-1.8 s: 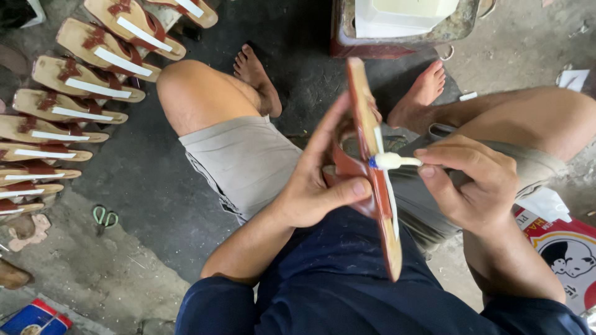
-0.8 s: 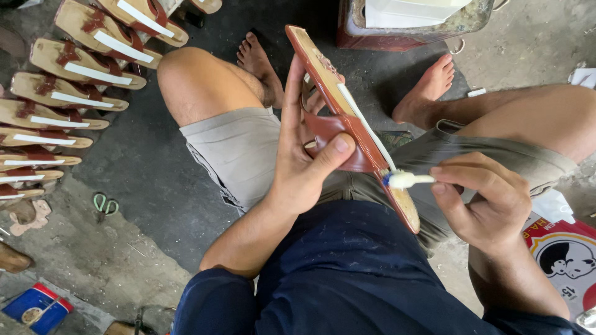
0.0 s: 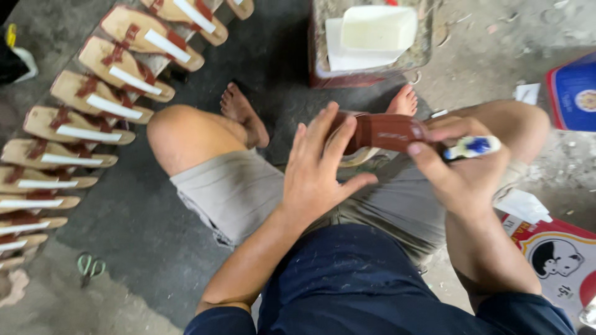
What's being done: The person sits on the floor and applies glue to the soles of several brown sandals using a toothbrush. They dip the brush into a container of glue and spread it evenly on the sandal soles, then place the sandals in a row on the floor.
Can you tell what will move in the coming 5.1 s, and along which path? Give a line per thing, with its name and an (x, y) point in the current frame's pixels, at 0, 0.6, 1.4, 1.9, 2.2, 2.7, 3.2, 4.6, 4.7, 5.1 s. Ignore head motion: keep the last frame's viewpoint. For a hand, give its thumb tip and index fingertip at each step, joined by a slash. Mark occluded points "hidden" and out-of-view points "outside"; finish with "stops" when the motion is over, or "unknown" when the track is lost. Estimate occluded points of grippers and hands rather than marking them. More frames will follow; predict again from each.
white and blue toothbrush: (466, 149) (423, 160) (373, 174) (368, 189) (370, 194) (381, 129) (379, 153) (376, 187) (372, 191) (378, 196)
brown sandal with tan sole: (374, 135) (305, 147) (317, 150) (323, 148) (324, 152) (341, 184) (333, 204) (325, 195) (324, 192) (325, 181)
left hand: (363, 181)/(342, 126) (323, 166)/(284, 124) (319, 167)/(308, 174) (326, 175)/(323, 171) (328, 168)/(321, 156) (335, 194)/(338, 145) (327, 197)/(331, 139) (319, 178)/(316, 133) stops
right hand: (414, 146)/(429, 142) (397, 27)/(388, 23) (382, 181)/(374, 170) (375, 193)/(377, 183) (376, 195)/(379, 187) (388, 140)/(393, 128) (386, 155)/(392, 148) (384, 183)/(389, 179) (378, 189)/(384, 185) (386, 194)/(389, 189)

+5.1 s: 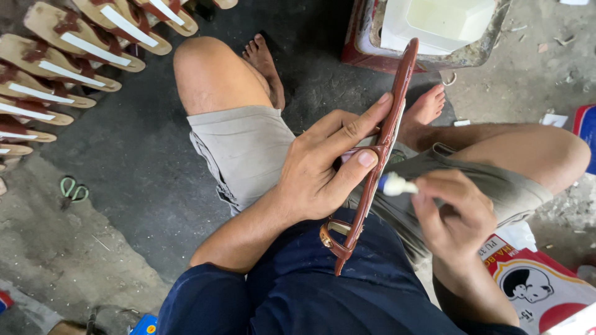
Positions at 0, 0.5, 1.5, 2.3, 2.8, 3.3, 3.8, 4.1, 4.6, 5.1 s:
white and blue toothbrush: (410, 188) (397, 202) (463, 101) (383, 185) (382, 198) (497, 183) (429, 155) (458, 154) (440, 171) (525, 132)
brown sandal with tan sole: (378, 160) (375, 149) (333, 129) (359, 132) (363, 127) (372, 103) (427, 151) (445, 143) (450, 133) (441, 112)
left hand: (374, 153)/(377, 104) (367, 149)/(367, 99) (318, 97)/(336, 79) (351, 112)/(354, 75) (354, 105)/(361, 73) (326, 74)/(344, 44) (426, 187)/(387, 99) (404, 232)/(403, 184) (422, 174)/(440, 82) (402, 148)/(396, 80)
right hand: (418, 188)/(424, 184) (404, 199)/(411, 196) (488, 117)/(485, 99) (390, 184)/(394, 179) (387, 192)/(394, 188) (468, 192)/(446, 184) (434, 145)/(419, 120) (463, 138)/(450, 120) (433, 150)/(433, 127) (552, 160)/(557, 151)

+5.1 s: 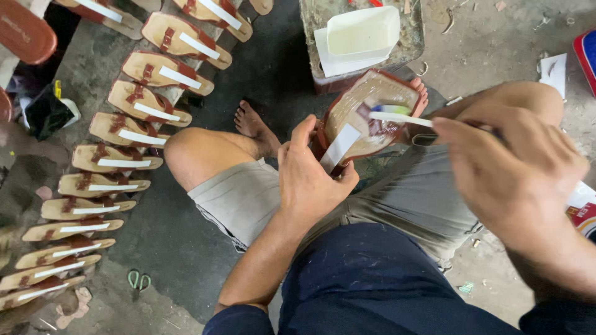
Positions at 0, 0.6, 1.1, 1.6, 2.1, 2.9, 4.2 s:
white and blue toothbrush: (424, 122) (393, 113) hidden hidden hidden (408, 83) (523, 113)
brown sandal with tan sole: (361, 126) (343, 126) (48, 211) outside outside hidden hidden
left hand: (349, 163)/(309, 116) (341, 161)/(308, 123) (124, 188)/(38, 231) outside outside (405, 169)/(391, 114) (478, 214)/(437, 143)
right hand: (456, 138)/(454, 130) (432, 118)/(417, 118) (331, 79)/(326, 71) (190, 156)/(186, 148) (178, 154)/(177, 143) (388, 116)/(408, 77) (514, 141)/(512, 107)

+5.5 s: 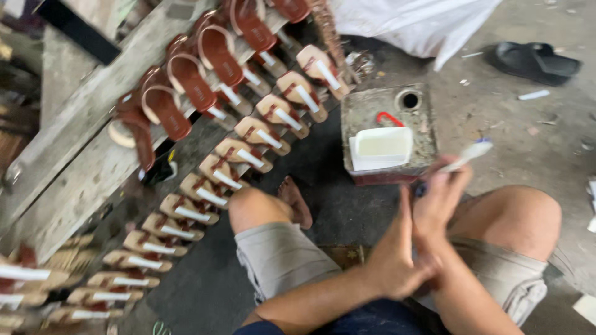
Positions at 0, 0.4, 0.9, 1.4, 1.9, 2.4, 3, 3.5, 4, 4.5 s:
white and blue toothbrush: (454, 165) (451, 167) (446, 168) (446, 158) (470, 171) (455, 156) (384, 163) (391, 169) (362, 176) (359, 183)
brown sandal with tan sole: (135, 130) (135, 130) (135, 130) (135, 130) (135, 130) (150, 107) (272, 127) (318, 151) (307, 168) (311, 170)
left hand: (444, 277)/(398, 195) (415, 225)/(389, 176) (422, 231)/(386, 177) (379, 194)/(388, 187) (326, 208)/(323, 181) (148, 142)/(171, 144) (312, 192)/(313, 176) (332, 199)/(335, 195) (273, 151)/(282, 135) (275, 159)/(281, 137)
right hand: (442, 171)/(446, 160) (439, 173)/(441, 163) (437, 174)/(430, 163) (428, 164)/(430, 154) (434, 177)/(448, 169) (423, 164)/(428, 159) (361, 181)/(363, 174) (367, 201)/(363, 179) (351, 215)/(349, 192) (352, 215)/(353, 184)

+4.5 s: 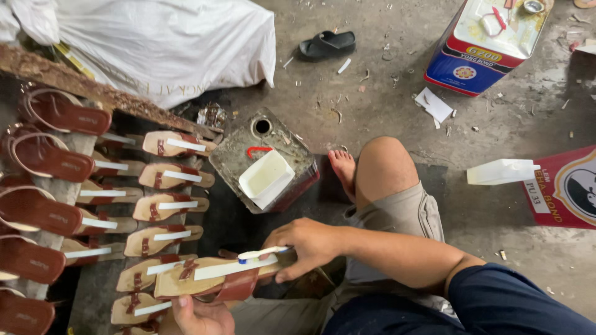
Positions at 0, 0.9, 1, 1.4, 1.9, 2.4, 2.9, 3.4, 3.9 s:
white and blue toothbrush: (267, 251) (279, 161) (269, 163) (280, 159) (289, 178) (299, 254) (305, 252) (314, 250) (312, 262)
brown sandal with tan sole: (223, 274) (213, 316) (217, 315) (216, 309) (231, 292) (174, 321) (181, 316) (194, 305) (193, 324)
left hand: (182, 296)/(178, 265) (295, 278)/(258, 263) (296, 270)/(261, 259) (296, 271)/(259, 261) (295, 278)/(252, 269) (308, 283)/(262, 291) (305, 272)/(273, 286) (317, 282)/(276, 294) (310, 291)/(265, 286)
right hand: (282, 284)/(264, 256) (287, 160)/(284, 157) (279, 158)/(272, 158) (290, 154)/(287, 152) (303, 179)/(296, 171) (312, 254)/(306, 249) (314, 249)/(308, 244) (322, 249)/(315, 244) (318, 261)/(314, 255)

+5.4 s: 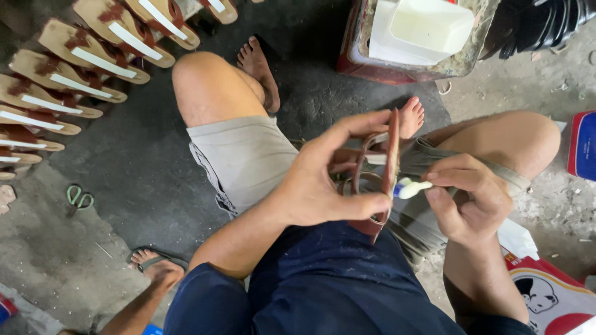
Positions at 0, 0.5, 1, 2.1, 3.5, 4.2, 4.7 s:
white and blue toothbrush: (423, 185) (428, 140) (419, 162) (407, 134) (404, 156) (408, 174) (416, 186)
brown sandal with tan sole: (384, 177) (382, 180) (383, 184) (353, 189) (369, 160) (371, 163) (360, 148)
left hand: (380, 206)/(382, 117) (372, 228)/(388, 128) (377, 224)/(387, 123) (326, 199)/(358, 112) (364, 173)/(343, 90) (367, 179)/(341, 99) (362, 163)/(319, 91)
right hand: (430, 183)/(438, 176) (434, 145)/(442, 140) (423, 161)/(433, 157) (410, 140)/(415, 139) (412, 161)/(417, 152) (417, 174)/(423, 165) (428, 189)/(433, 181)

